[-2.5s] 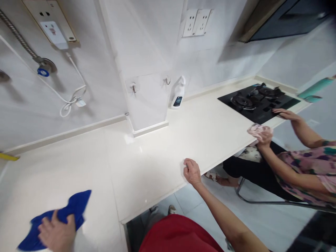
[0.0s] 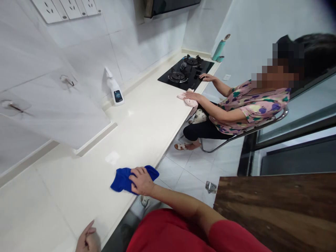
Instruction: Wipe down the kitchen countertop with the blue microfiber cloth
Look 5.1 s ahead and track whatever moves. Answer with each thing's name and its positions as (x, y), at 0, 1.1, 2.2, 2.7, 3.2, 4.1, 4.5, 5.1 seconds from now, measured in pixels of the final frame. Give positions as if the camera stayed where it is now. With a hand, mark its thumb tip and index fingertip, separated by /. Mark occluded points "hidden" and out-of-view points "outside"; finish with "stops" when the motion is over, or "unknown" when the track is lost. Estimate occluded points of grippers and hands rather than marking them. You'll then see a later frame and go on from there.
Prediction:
blue microfiber cloth: (133, 180) (130, 182) (157, 137) (118, 147) (91, 190) (147, 154) (111, 179) (90, 215)
right hand: (132, 185)/(129, 179) (125, 191)/(126, 184) (152, 135)/(152, 128) (110, 149)/(110, 139) (85, 204)/(72, 199) (141, 155)/(138, 147) (103, 188)/(98, 176) (130, 180)/(124, 178)

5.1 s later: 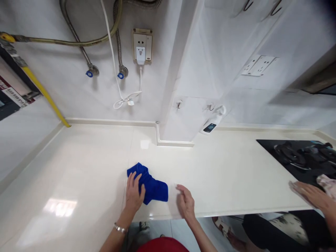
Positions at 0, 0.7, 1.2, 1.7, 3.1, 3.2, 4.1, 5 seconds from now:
blue microfiber cloth: (147, 184) (92, 220) (14, 240) outside (105, 238) (88, 246) (28, 245) (121, 205)
left hand: (142, 186)/(141, 176) (95, 220)/(93, 213) (23, 233)/(13, 235) outside (103, 239)/(101, 230) (88, 243)/(85, 236) (34, 238)/(23, 241) (124, 204)/(123, 197)
right hand: (183, 194)/(178, 188) (182, 207)/(180, 201) unknown

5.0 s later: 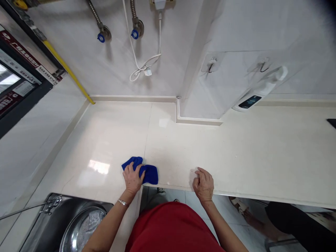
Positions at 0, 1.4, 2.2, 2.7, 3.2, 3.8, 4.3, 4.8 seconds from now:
blue microfiber cloth: (140, 171) (137, 160) (136, 117) (152, 110) (172, 101) (185, 92) (180, 106) (215, 100)
left hand: (143, 170)/(141, 165) (139, 159)/(136, 155) (140, 115)/(135, 115) unknown

